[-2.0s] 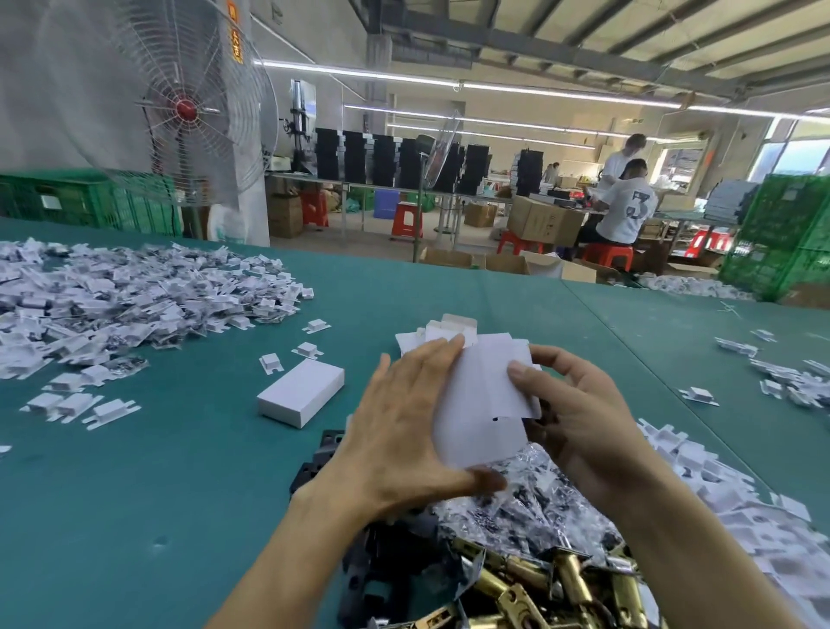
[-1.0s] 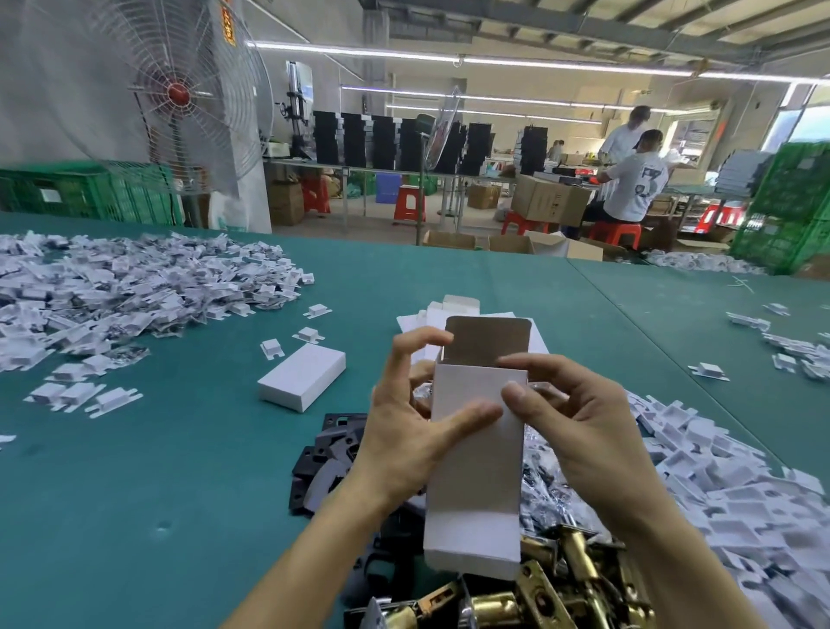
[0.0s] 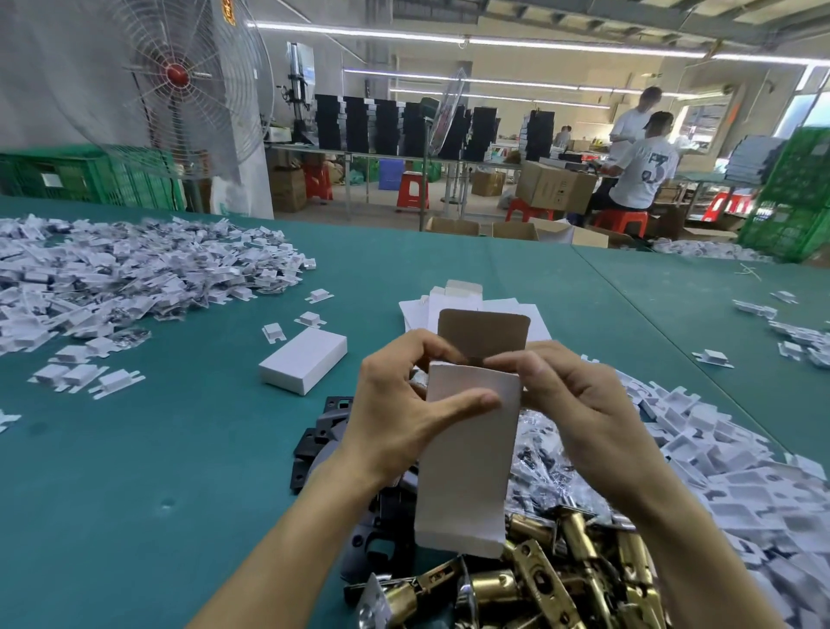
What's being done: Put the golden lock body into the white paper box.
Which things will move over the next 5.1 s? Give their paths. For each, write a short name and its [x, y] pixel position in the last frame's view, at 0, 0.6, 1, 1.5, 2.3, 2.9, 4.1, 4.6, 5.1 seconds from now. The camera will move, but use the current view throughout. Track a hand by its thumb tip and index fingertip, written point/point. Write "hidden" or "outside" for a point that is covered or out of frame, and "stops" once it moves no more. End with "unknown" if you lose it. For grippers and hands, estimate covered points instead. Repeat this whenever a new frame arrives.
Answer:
white paper box: [467, 444] [495, 383] [476, 375] [483, 383] [456, 372] [459, 353] [436, 341] [430, 368] [479, 430]
golden lock body: hidden hidden hidden hidden [480, 521] [480, 521] [500, 481] [529, 479] [547, 354]
left hand: [497, 391]/[462, 366] [541, 427]/[485, 332] [497, 430]/[457, 325] [518, 438]/[467, 307] [504, 386]/[460, 324] [424, 290]/[482, 331] [491, 400]/[430, 320] [480, 411]/[427, 333] [484, 474]/[499, 424]
right hand: [515, 360]/[481, 361] [521, 345]/[558, 341] [504, 355]/[506, 349] [498, 363]/[504, 359] [456, 392]/[445, 342] [480, 398]/[477, 339] [504, 480]/[472, 424] [498, 438]/[481, 422] [541, 345]/[570, 290]

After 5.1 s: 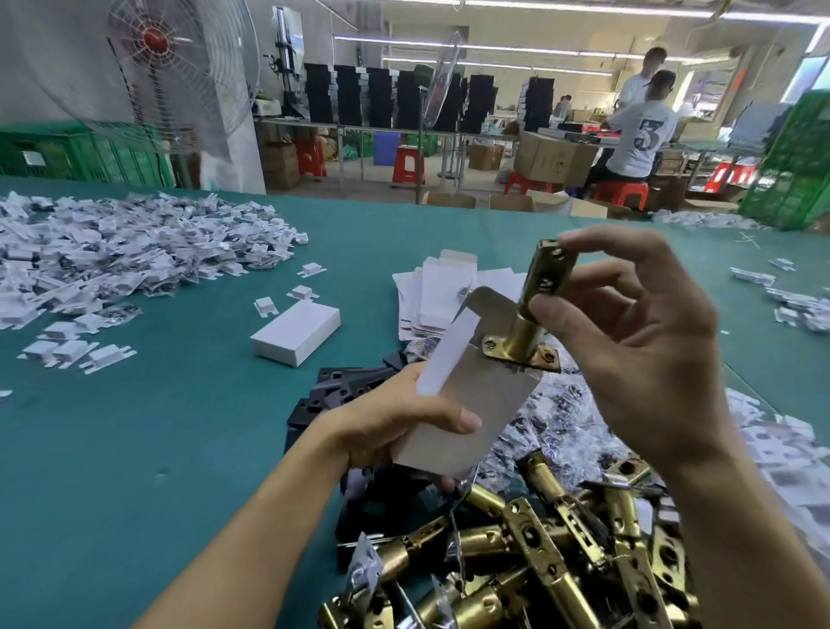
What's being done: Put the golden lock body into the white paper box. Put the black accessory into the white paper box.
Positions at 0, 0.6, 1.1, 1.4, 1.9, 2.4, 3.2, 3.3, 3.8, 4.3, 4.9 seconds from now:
white paper box: [469, 393] [477, 379] [477, 350] [473, 340] [473, 340] [469, 326] [447, 323] [457, 320] [452, 307] [468, 321] [472, 321]
small white folded insert: hidden hidden hidden hidden hidden hidden hidden hidden hidden [531, 328] [538, 279]
left hand: [474, 434]/[490, 388] [460, 428]/[487, 389] [487, 380]/[491, 345] [481, 354]/[477, 307] [476, 347]/[487, 315] [485, 356]/[457, 257] [462, 336]/[458, 313] [475, 342]/[472, 318] [484, 349]/[472, 318] [477, 356]/[464, 340] [487, 358]/[467, 356]
right hand: [531, 303]/[560, 242] [517, 320]/[560, 280] [519, 308]/[514, 296] [516, 306]/[514, 264] [498, 321]/[511, 286] [500, 326]/[522, 293] [646, 378]/[626, 380] [678, 412]/[687, 423] [697, 413]/[691, 413] [530, 341]/[548, 312] [528, 280]/[532, 254]

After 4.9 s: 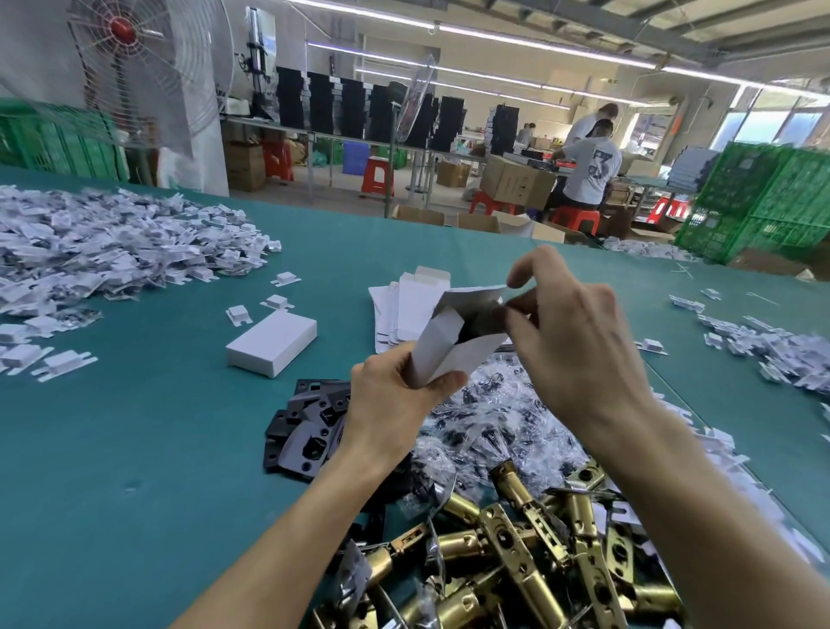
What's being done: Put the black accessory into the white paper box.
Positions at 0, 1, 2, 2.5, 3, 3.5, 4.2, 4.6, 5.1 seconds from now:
white paper box: [454, 340] [388, 304] [371, 297] [390, 302] [427, 322] [441, 329] [410, 314] [424, 316] [451, 356]
black strike plate: hidden hidden hidden [377, 471] [500, 278] [460, 308] hidden hidden hidden
small clear bag of screws: hidden hidden hidden hidden hidden hidden hidden [498, 396] [474, 301]
left hand: [466, 374]/[450, 372] [390, 326]/[373, 338] [398, 304]/[376, 303] [413, 334]/[399, 315] [437, 356]/[426, 334] [457, 370]/[442, 336] [431, 335]/[413, 326] [447, 338]/[419, 328] [460, 381]/[456, 351]
right hand: [508, 305]/[512, 283] [405, 423]/[403, 416] [398, 443]/[389, 435] [383, 469]/[376, 453] [513, 296]/[508, 275] [470, 288]/[448, 282] [497, 295]/[496, 295] [511, 388]/[484, 375] [497, 288]/[488, 285]

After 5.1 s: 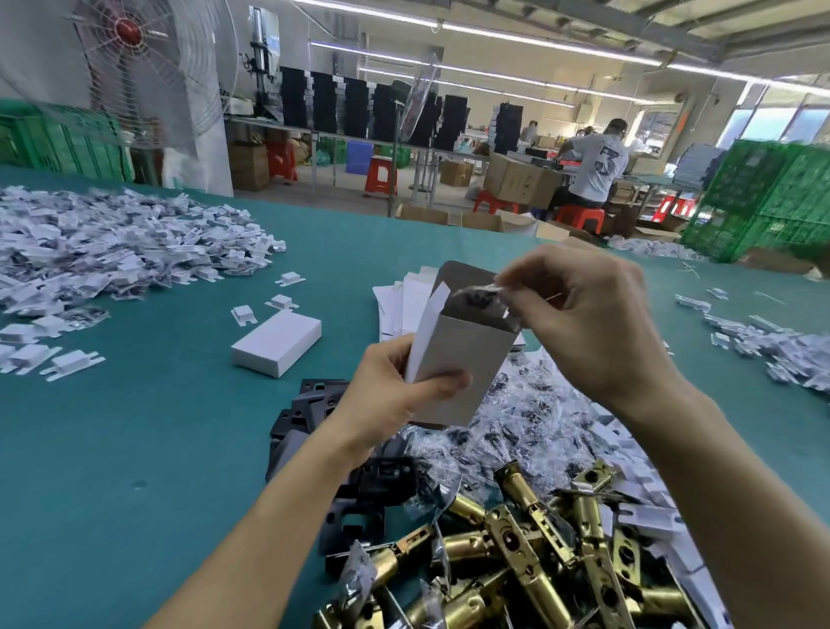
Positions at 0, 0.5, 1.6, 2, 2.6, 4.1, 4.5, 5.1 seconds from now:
white paper box: [456, 357] [460, 351] [459, 352] [469, 375] [477, 415] [459, 429] stops
small clear bag of screws: [480, 302] [471, 301] [460, 309] hidden hidden hidden hidden hidden
left hand: [465, 382]/[462, 352] [470, 375]/[466, 340] [472, 372]/[467, 339] [479, 394]/[484, 362] [493, 409]/[484, 370] [471, 404]/[468, 363] [470, 402]/[457, 361] [463, 395]/[454, 356]
right hand: [503, 288]/[494, 286] [497, 305]/[479, 288] [497, 319]/[470, 333] [490, 369]/[468, 339] [503, 397]/[490, 380] [483, 405]/[480, 381] [484, 399]/[477, 377] [479, 388]/[455, 367]

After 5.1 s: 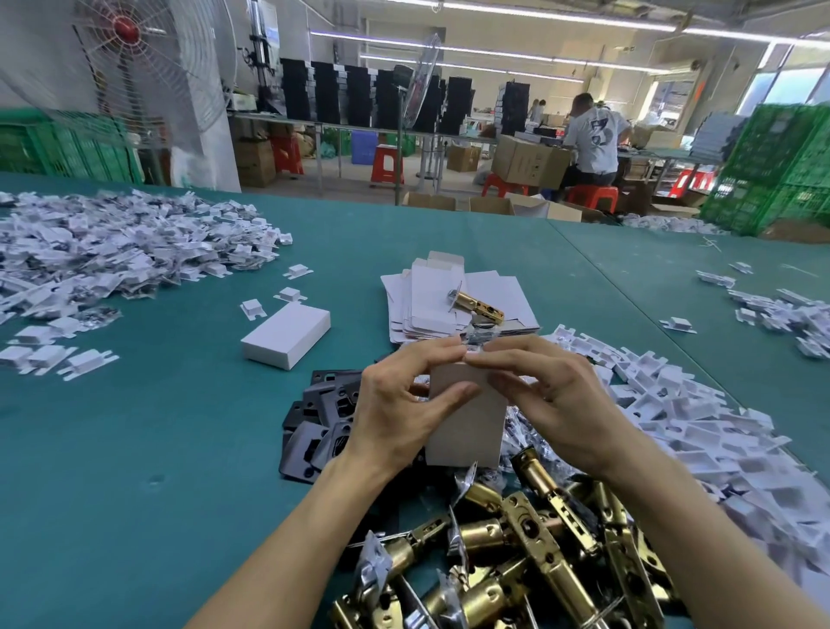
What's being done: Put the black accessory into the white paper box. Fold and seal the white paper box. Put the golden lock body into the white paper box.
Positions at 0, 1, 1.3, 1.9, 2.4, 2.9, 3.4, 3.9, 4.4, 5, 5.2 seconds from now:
white paper box: [467, 415] [308, 299] [285, 314] stops
golden lock body: [477, 307] [477, 307] [473, 304] [472, 305] [484, 289] [488, 286] [473, 299] [466, 301] hidden hidden hidden
white paper box: [434, 294] [434, 294] [434, 294] [436, 284] [441, 296] [439, 292] [432, 268] [430, 239] [442, 300] [465, 342] [463, 376]
left hand: [475, 381]/[464, 340] [277, 293]/[261, 305] [266, 316]/[226, 338] [451, 331]/[440, 304] [460, 332]/[440, 311] [416, 300]/[421, 293] [396, 299]/[407, 284] [354, 262]/[356, 249] [354, 329]/[365, 306] [517, 382]/[484, 278] [480, 357]/[495, 323]
right hand: [492, 373]/[466, 352] [462, 337]/[453, 326] [480, 314]/[482, 294] [475, 316]/[479, 308] [487, 298]/[489, 298] [489, 296]/[492, 296] [478, 306]/[477, 298] [470, 307]/[474, 290] [482, 278]/[479, 273] [535, 296]/[494, 289] [490, 335]/[503, 271]

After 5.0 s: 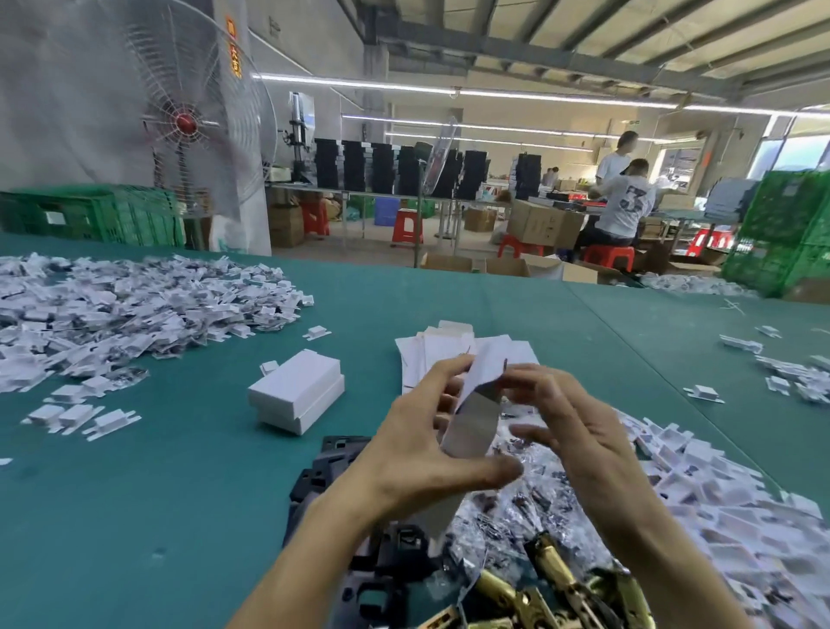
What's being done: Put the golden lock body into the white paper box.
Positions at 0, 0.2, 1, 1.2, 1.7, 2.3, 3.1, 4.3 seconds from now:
white paper box: [469, 421] [467, 457] [472, 475] [469, 482] [485, 449] [480, 434] [465, 430] [455, 396]
left hand: [524, 463]/[491, 353] [486, 436]/[501, 398] [500, 433]/[475, 419] [499, 444]/[479, 420] [526, 471]/[466, 398] [499, 480]/[461, 385] [507, 457]/[447, 353] [419, 335]/[479, 382]
right hand: [537, 377]/[498, 369] [495, 413]/[506, 351] [502, 433]/[492, 418] [501, 434]/[489, 422] [524, 401]/[537, 375] [480, 414]/[492, 405] [481, 433]/[461, 397] [466, 435]/[475, 385]

